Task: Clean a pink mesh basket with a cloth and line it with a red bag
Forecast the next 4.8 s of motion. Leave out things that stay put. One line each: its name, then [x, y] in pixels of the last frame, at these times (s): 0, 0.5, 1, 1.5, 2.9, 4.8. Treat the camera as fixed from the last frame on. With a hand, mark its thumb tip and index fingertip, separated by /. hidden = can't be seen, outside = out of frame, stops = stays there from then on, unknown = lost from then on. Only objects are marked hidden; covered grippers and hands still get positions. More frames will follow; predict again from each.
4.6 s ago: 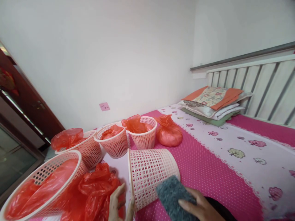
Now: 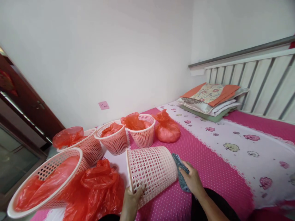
gray-green cleaning cloth: [182, 172] [181, 166] [166, 160] [150, 155] [156, 178] [162, 172]
left hand: [147, 184]/[146, 185] [148, 189]/[147, 187] [149, 192]/[148, 191] [151, 193]/[149, 189] [150, 193]/[149, 186] unknown
right hand: [181, 167]/[178, 160] [180, 165]/[179, 157] [168, 166]/[164, 155] [149, 164]/[146, 154] [162, 191]/[149, 183] [174, 182]/[164, 166]

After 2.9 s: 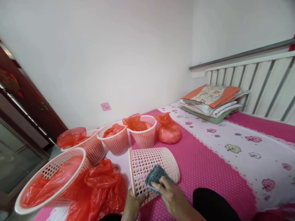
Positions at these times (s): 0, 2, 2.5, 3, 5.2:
pink mesh basket: [152, 169] hidden hidden hidden [145, 178]
gray-green cleaning cloth: [157, 177] [164, 171] [155, 155] [170, 156] [204, 168]
right hand: [164, 190]/[150, 182] [175, 180]/[165, 165] [159, 160]/[152, 150] [169, 151]/[165, 149] [206, 160]/[206, 159]

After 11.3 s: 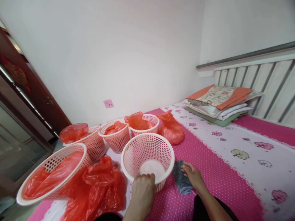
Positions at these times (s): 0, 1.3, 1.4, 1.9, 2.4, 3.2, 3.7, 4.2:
pink mesh basket: [148, 161] [149, 164] [149, 164] [147, 163] [148, 164] [151, 165] stops
gray-green cleaning cloth: [182, 177] [181, 193] stops
left hand: [151, 182]/[152, 184] [162, 188]/[158, 192] [163, 188]/[158, 192] [163, 187]/[157, 192] [159, 190]/[153, 195] [146, 171]/[148, 181] [143, 174]/[148, 183] [143, 188]/[149, 187]
right hand: [183, 165]/[182, 163] [184, 162]/[183, 163] [185, 161]/[183, 161] [165, 158]/[161, 152] [173, 157]/[171, 147] [174, 156]/[174, 147] [174, 158]/[174, 148] [176, 162]/[176, 151]

